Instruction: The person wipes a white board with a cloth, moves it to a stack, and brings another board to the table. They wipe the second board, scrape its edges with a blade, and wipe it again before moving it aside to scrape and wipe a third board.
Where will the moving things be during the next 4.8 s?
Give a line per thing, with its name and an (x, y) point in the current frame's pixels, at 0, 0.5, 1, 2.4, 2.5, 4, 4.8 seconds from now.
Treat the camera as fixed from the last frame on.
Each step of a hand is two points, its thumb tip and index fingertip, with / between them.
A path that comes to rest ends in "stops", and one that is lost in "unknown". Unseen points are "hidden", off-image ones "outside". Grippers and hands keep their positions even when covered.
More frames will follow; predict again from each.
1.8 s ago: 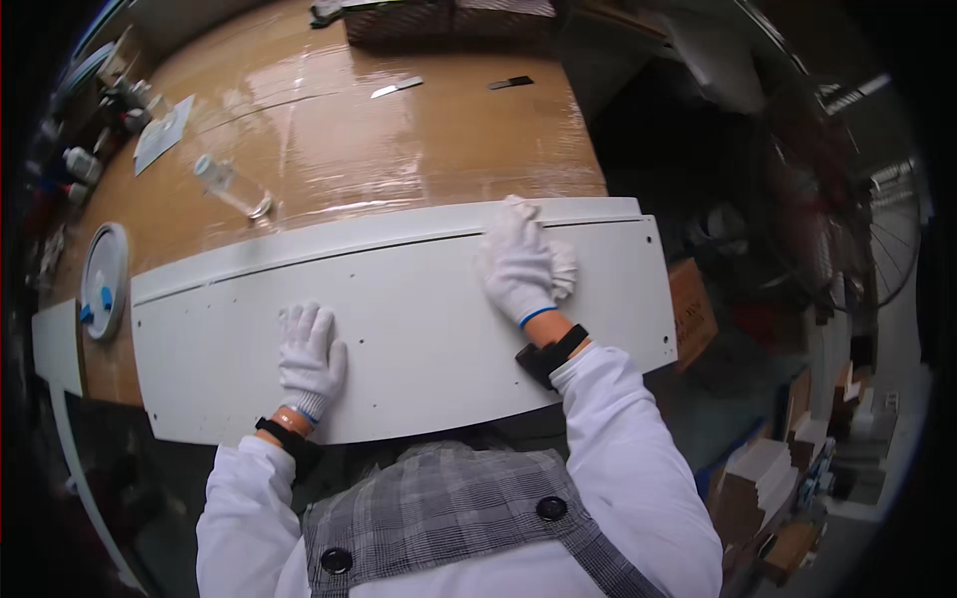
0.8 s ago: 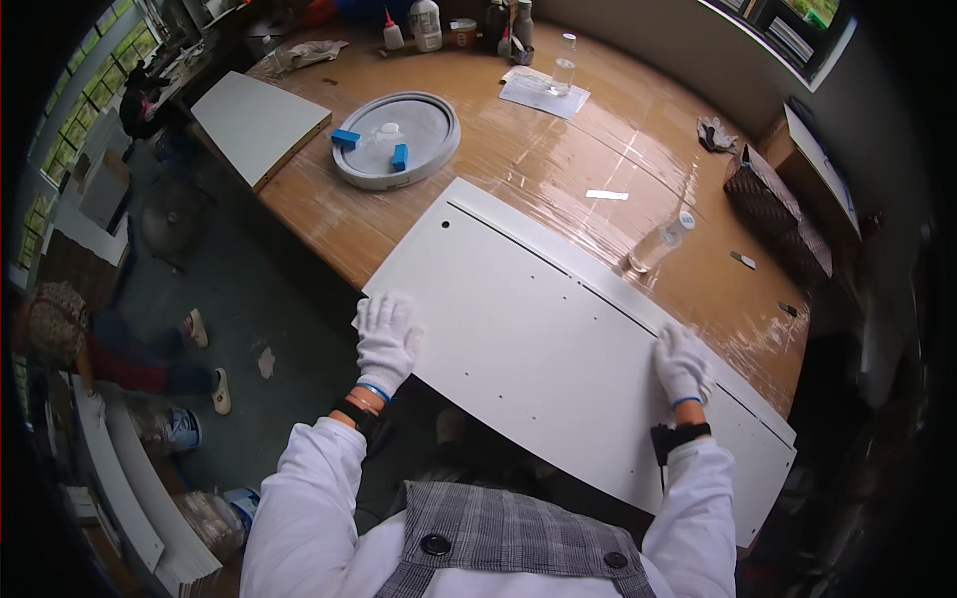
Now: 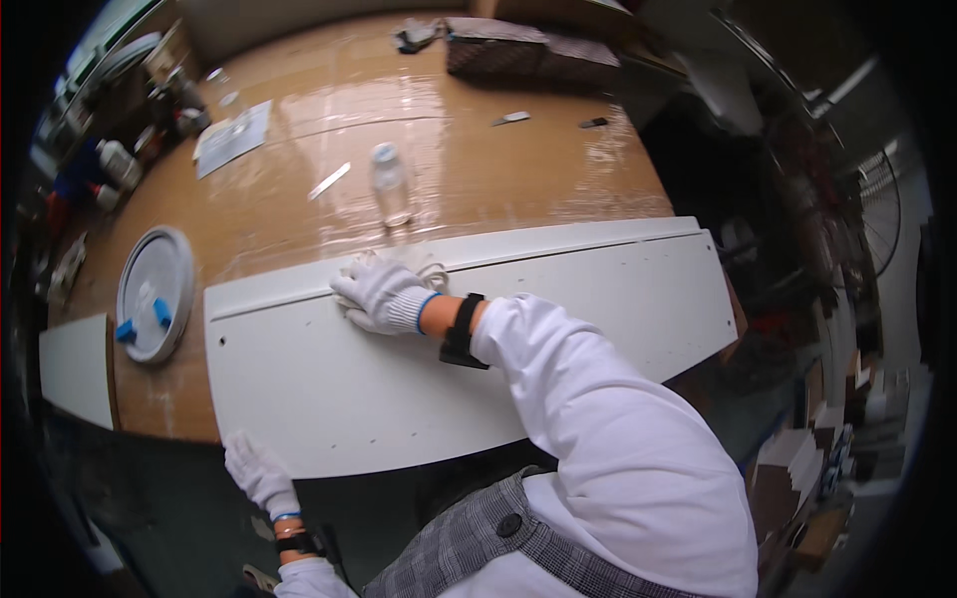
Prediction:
white board with drilled holes and a groove: (471, 359) (471, 359) (476, 334) (442, 424) (438, 436) outside outside
crumpled white cloth: (392, 287) (707, 237) (729, 406) hidden hidden outside outside
left hand: (257, 451)/(238, 433) (227, 450)/(212, 445) (238, 441)/(231, 445) outside/(315, 588) outside outside outside
right hand: (356, 308)/(353, 288) (701, 242)/(702, 239) (725, 389)/(721, 398) (600, 402)/(584, 398) (594, 406)/(578, 402) outside outside

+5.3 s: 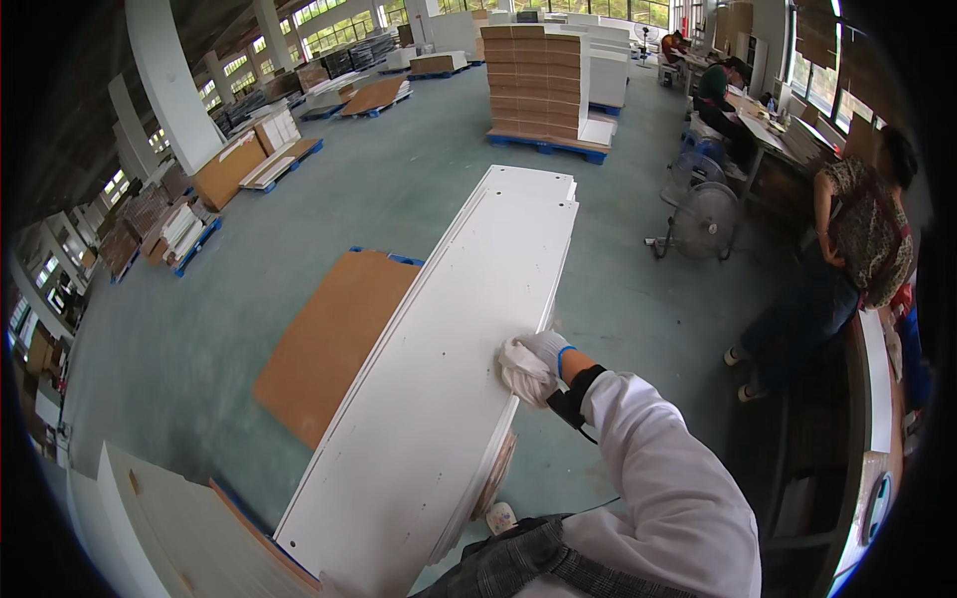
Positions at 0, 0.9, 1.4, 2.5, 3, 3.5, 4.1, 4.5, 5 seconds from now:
white board with drilled holes and a groove: (441, 366) (444, 327) (456, 313) stops
crumpled white cloth: (523, 371) (524, 388) (662, 488) outside hidden hidden hidden hidden hidden
left hand: (358, 579)/(330, 568) (351, 517)/(348, 523) (341, 504)/(333, 509) (581, 533)/(549, 518) (790, 573)/(802, 550) unknown
right hand: (517, 355)/(517, 348) (518, 362)/(522, 361) (672, 466)/(668, 472) outside unknown

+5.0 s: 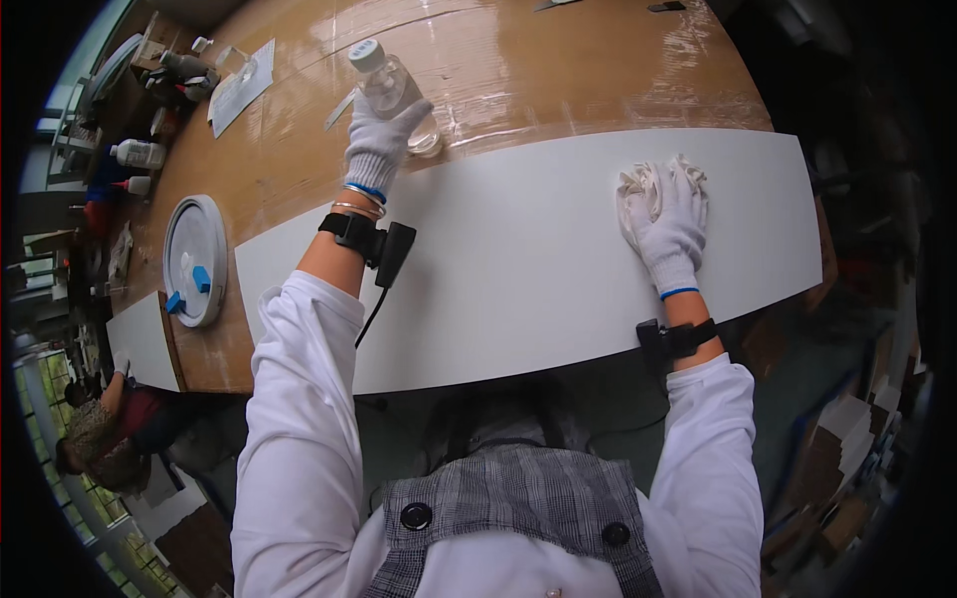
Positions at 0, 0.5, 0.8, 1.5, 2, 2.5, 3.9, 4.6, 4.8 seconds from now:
crumpled white cloth: (658, 191) (546, 235) (360, 335) (634, 467) (621, 451) (627, 435) (563, 168) (339, 310) (421, 189)
clear plastic bottle with white cap: (395, 99) (251, 380) (270, 436) (354, 348) (337, 323) (317, 280) (305, 147) stops
left hand: (423, 106)/(390, 84) (275, 374)/(247, 334) (289, 430)/(260, 393) (348, 352)/(339, 308) (318, 309)/(327, 276) (333, 292)/(309, 243) (301, 327)/(277, 317) (294, 333)/(275, 323) (292, 333)/(275, 323)
right hand: (636, 198)/(663, 165) (519, 240)/(534, 215) (356, 359)/(354, 341) (637, 445)/(639, 451) (631, 437)/(630, 436) (628, 415)/(629, 416) (507, 170)/(519, 153) (338, 330)/(327, 308) (408, 212)/(410, 192)

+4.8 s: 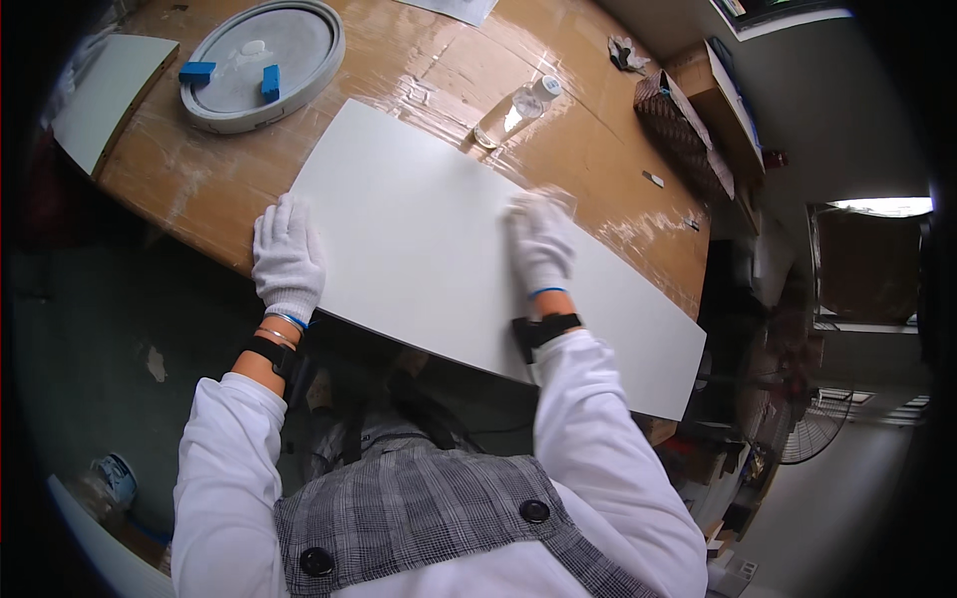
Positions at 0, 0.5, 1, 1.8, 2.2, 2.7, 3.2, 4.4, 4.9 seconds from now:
crumpled white cloth: (538, 218) (403, 185) (454, 188) (401, 120) (389, 110) (421, 126) (349, 202) (367, 292) (381, 299)
left hand: (310, 227)/(300, 202) (300, 233)/(295, 207) (317, 244)/(306, 211) (296, 270)/(287, 233) (299, 272)/(289, 233) (300, 271)/(291, 235) (293, 268)/(285, 233) (269, 232)/(269, 202) (284, 253)/(280, 227)
right hand: (516, 223)/(523, 210) (382, 197)/(390, 166) (430, 195)/(450, 166) (382, 111)/(397, 117) (369, 101)/(388, 107) (397, 111)/(418, 121) (329, 228)/(315, 205) (339, 324)/(333, 311) (342, 322)/(345, 312)

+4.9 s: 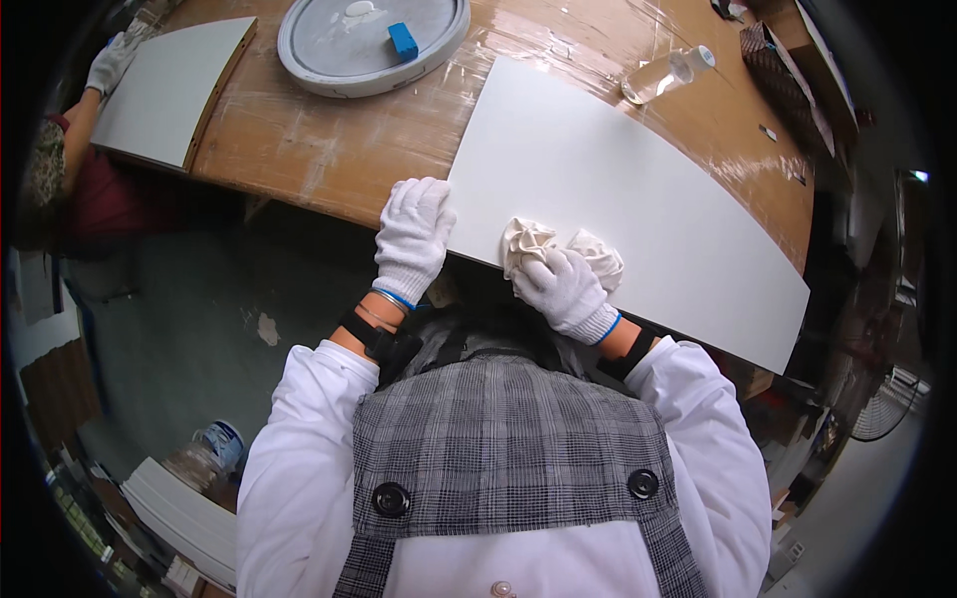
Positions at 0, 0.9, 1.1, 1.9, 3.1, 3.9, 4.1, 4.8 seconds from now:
crumpled white cloth: (558, 254) (543, 247) (503, 235) (715, 321) (745, 251) (794, 298) (793, 313) (775, 327)
left hand: (452, 212)/(449, 187) (454, 210)/(451, 185) (435, 208)/(440, 188) (588, 249)/(605, 217) (636, 226)/(636, 195) (629, 225)/(628, 194) (626, 219)/(624, 188) (634, 69)/(619, 29)
right hand: (517, 277)/(523, 268) (497, 271)/(489, 258) (481, 269)/(477, 257) (707, 315)/(712, 312) (746, 249)/(746, 243) (797, 284)/(796, 288) (796, 298)/(791, 301) (765, 319)/(777, 314)

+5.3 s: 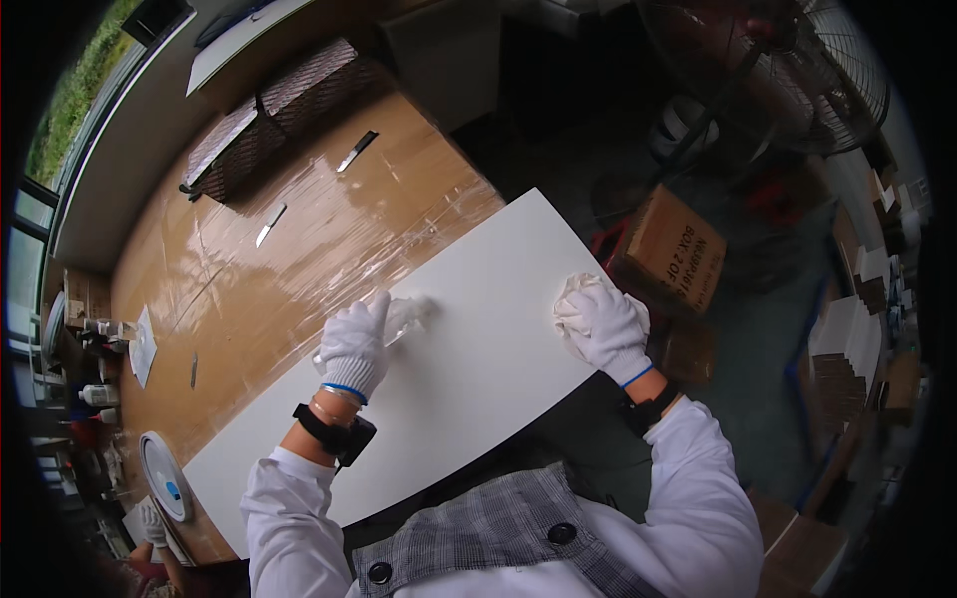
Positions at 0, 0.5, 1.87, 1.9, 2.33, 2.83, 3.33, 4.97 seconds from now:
crumpled white cloth: (592, 309) (600, 320) (673, 347) (672, 347) (674, 353) (671, 353) (675, 350) (288, 263)
clear plastic bottle with white cap: (377, 329) (460, 246) (500, 287) (507, 296) (524, 315) (473, 266) (413, 238) (262, 368)
left hand: (390, 340)/(378, 299) (454, 252)/(457, 219) (500, 287)/(518, 250) (509, 292)/(531, 259) (531, 308)/(561, 283) (482, 259)/(491, 232) (425, 248)/(412, 210) (197, 385)/(195, 391)
right hand: (567, 327)/(571, 302) (573, 337)/(580, 316) (689, 316)/(681, 315) (688, 317)/(681, 315) (690, 322)/(683, 323) (686, 322)/(678, 320) (697, 319)/(685, 311) (456, 400)/(457, 380)

